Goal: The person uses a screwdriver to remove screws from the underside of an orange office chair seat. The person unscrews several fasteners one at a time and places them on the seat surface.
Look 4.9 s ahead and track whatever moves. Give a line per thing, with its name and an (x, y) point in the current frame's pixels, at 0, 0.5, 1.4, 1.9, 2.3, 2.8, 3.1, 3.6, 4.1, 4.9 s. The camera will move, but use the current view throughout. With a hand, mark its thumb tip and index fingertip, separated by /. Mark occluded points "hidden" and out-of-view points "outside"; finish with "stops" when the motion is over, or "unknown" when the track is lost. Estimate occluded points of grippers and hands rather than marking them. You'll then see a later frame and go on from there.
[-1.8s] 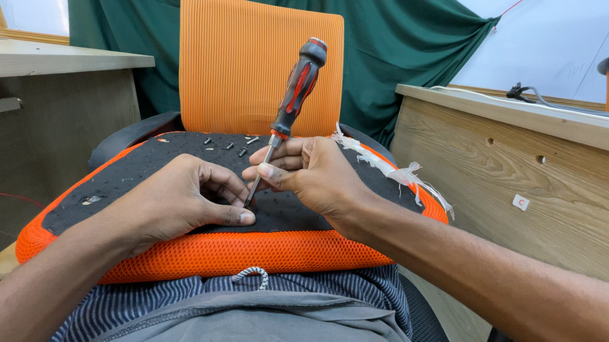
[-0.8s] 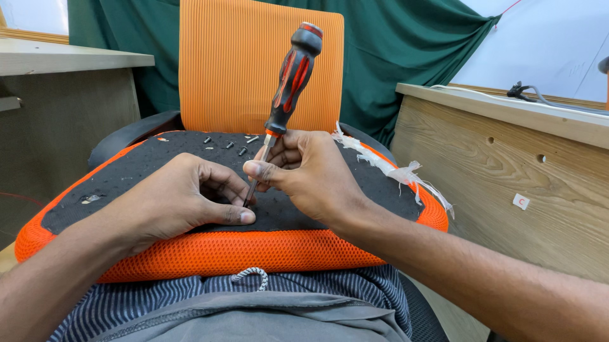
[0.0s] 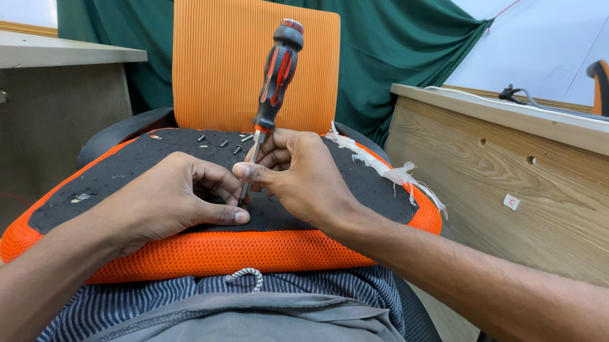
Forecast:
red and black screwdriver: (267, 114) (268, 116) (266, 117) (260, 113) (262, 114) (262, 115) (259, 117) (251, 117) (250, 118) (274, 126)

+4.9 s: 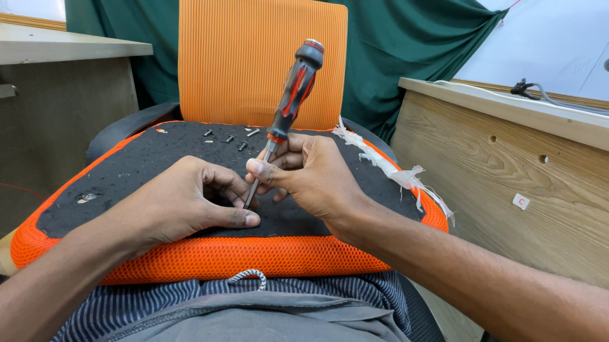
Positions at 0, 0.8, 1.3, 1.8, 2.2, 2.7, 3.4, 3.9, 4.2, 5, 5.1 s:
red and black screwdriver: (282, 123) (281, 120) (277, 118) (278, 119) (280, 121) (277, 121) (265, 125) (265, 123) (272, 125) stops
left hand: (261, 221)/(244, 222) (261, 220)/(249, 219) (259, 217)/(246, 219) (263, 219)/(253, 217) (263, 219)/(254, 218) (265, 219)/(243, 222) (260, 228)/(234, 230) (266, 228)/(254, 220) (266, 227)/(239, 221) stops

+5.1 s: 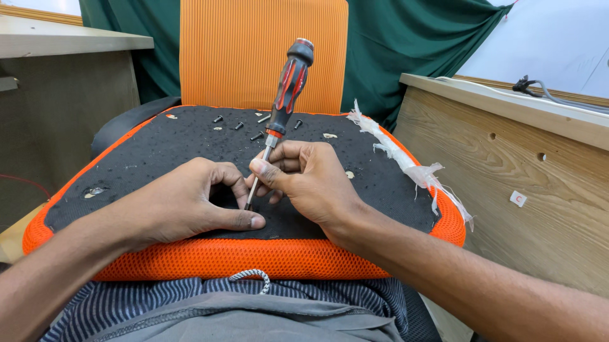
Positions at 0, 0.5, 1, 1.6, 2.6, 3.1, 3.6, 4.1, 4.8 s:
red and black screwdriver: (278, 123) (283, 121) (287, 118) (283, 115) (278, 110) (283, 113) (271, 114) (281, 113) (279, 112)
left hand: (263, 225)/(241, 217) (260, 221)/(245, 205) (262, 214)/(241, 203) (260, 215)/(245, 208) (260, 213)/(243, 207) (262, 213)/(249, 206) (262, 213)/(248, 205) (260, 212)/(254, 200) (262, 213)/(248, 205)

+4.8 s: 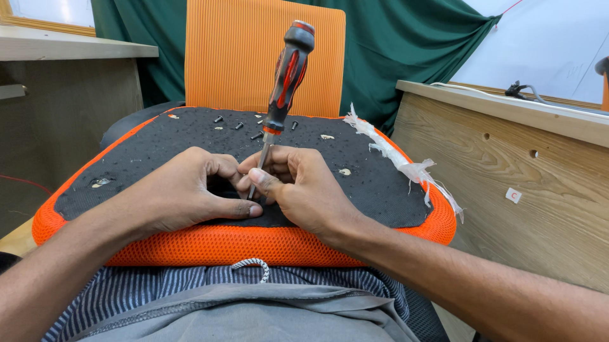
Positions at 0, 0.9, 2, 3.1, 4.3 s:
red and black screwdriver: (277, 113) (264, 110) (273, 113) (276, 116) (269, 113)
left hand: (260, 212)/(246, 205) (261, 211)/(248, 204) (261, 212)/(245, 206) (260, 201)/(252, 199) (260, 197)/(243, 205)
right hand: (251, 171)/(241, 172) (243, 172)/(244, 187) (251, 166)/(252, 176) (250, 162)/(250, 173) (252, 164)/(242, 161)

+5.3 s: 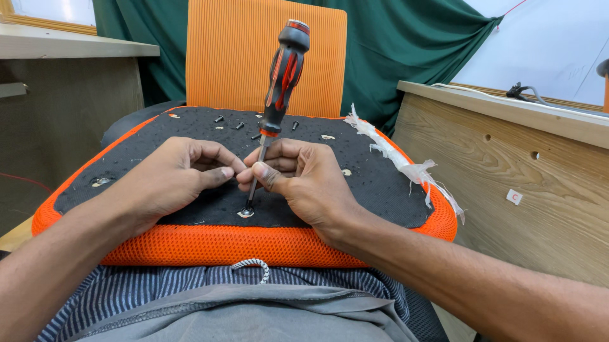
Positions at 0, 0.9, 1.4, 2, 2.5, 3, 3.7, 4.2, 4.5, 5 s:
red and black screwdriver: (273, 113) (274, 113) (275, 114) (282, 116) (273, 111) (272, 111) (285, 94) (362, 100) (364, 110) (353, 136)
left hand: (239, 168)/(244, 181) (256, 191)/(253, 191) (262, 192)/(256, 198) (259, 192)/(259, 195) (261, 189)/(259, 190) (262, 188)/(262, 192) (254, 191)/(259, 186) (238, 175)/(242, 175) (241, 179)/(242, 176) (234, 153)/(227, 134)
right hand: (253, 164)/(246, 163) (266, 127)/(246, 124) (273, 118)/(261, 105) (273, 116)/(280, 112) (266, 114)/(259, 106) (265, 113)/(256, 102) (278, 101)/(272, 91) (358, 89)/(354, 95) (360, 100)/(361, 103) (351, 121)/(352, 136)

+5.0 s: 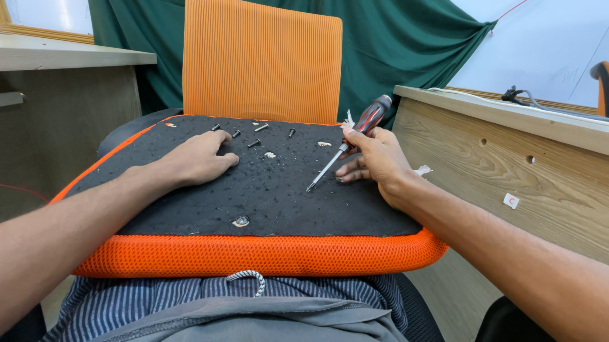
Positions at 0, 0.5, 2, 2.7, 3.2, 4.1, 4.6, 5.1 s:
red and black screwdriver: (350, 142) (343, 152) (363, 144) (398, 131) (395, 132) (393, 132) (411, 116) (398, 109)
small black screw: (254, 143) (262, 145) (275, 155) (340, 168) (356, 167) stops
left hand: (232, 159)/(224, 140) (266, 157)/(266, 142) (270, 159)/(259, 155) (336, 175)/(336, 169) (352, 176)/(356, 165) (339, 170)/(347, 165) (346, 175)/(349, 166) (348, 177)/(346, 171)
right hand: (348, 127)/(349, 142) (341, 139)/(343, 154) (363, 129)/(359, 145) (404, 119)/(404, 132) (400, 120)/(398, 134) (398, 120)/(399, 133) (413, 99)/(414, 107) (388, 96)/(399, 96)

